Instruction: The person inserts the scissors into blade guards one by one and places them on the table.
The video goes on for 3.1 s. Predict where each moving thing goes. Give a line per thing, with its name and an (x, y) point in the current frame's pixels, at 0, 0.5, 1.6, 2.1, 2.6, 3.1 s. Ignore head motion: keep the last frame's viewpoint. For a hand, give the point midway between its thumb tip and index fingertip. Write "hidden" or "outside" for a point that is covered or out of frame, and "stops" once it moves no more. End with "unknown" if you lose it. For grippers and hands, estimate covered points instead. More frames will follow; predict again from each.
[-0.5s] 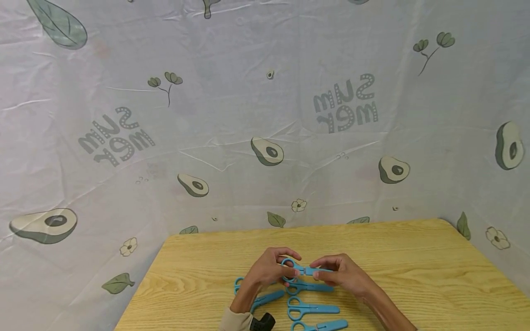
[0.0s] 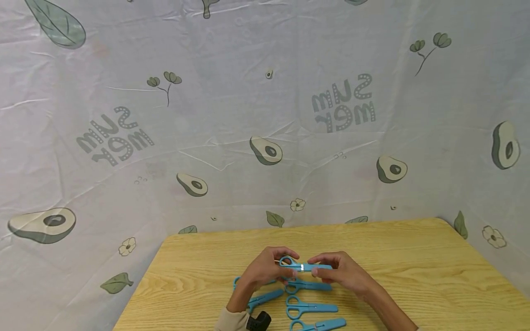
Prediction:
blue scissors with blade guard: (300, 268) (297, 263) (265, 261) (257, 264) (251, 267) (252, 267)
left hand: (303, 266) (299, 263) (265, 256) (255, 258) (249, 261) (248, 258)
right hand: (316, 266) (315, 262) (328, 263) (341, 268) (352, 271) (355, 269)

